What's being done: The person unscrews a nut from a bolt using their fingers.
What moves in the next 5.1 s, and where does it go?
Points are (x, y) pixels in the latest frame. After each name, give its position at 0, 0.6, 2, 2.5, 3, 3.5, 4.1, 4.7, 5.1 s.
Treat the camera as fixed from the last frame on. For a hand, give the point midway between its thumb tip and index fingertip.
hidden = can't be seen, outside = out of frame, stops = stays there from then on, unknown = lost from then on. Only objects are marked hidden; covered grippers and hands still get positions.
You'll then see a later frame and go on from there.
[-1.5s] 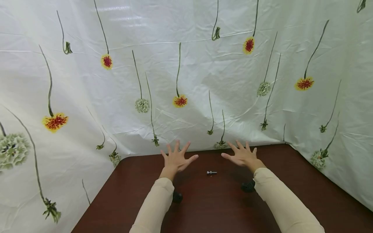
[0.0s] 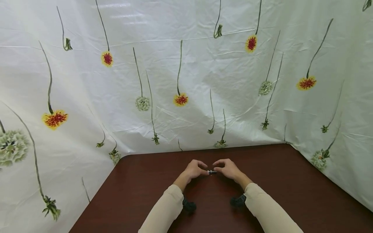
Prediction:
silver metal bolt: (212, 172) (212, 172) (214, 153) stops
small silver nut: (210, 172) (211, 172) (212, 153) stops
left hand: (201, 170) (202, 172) (203, 153) stops
right hand: (206, 167) (207, 172) (207, 151) (205, 153) stops

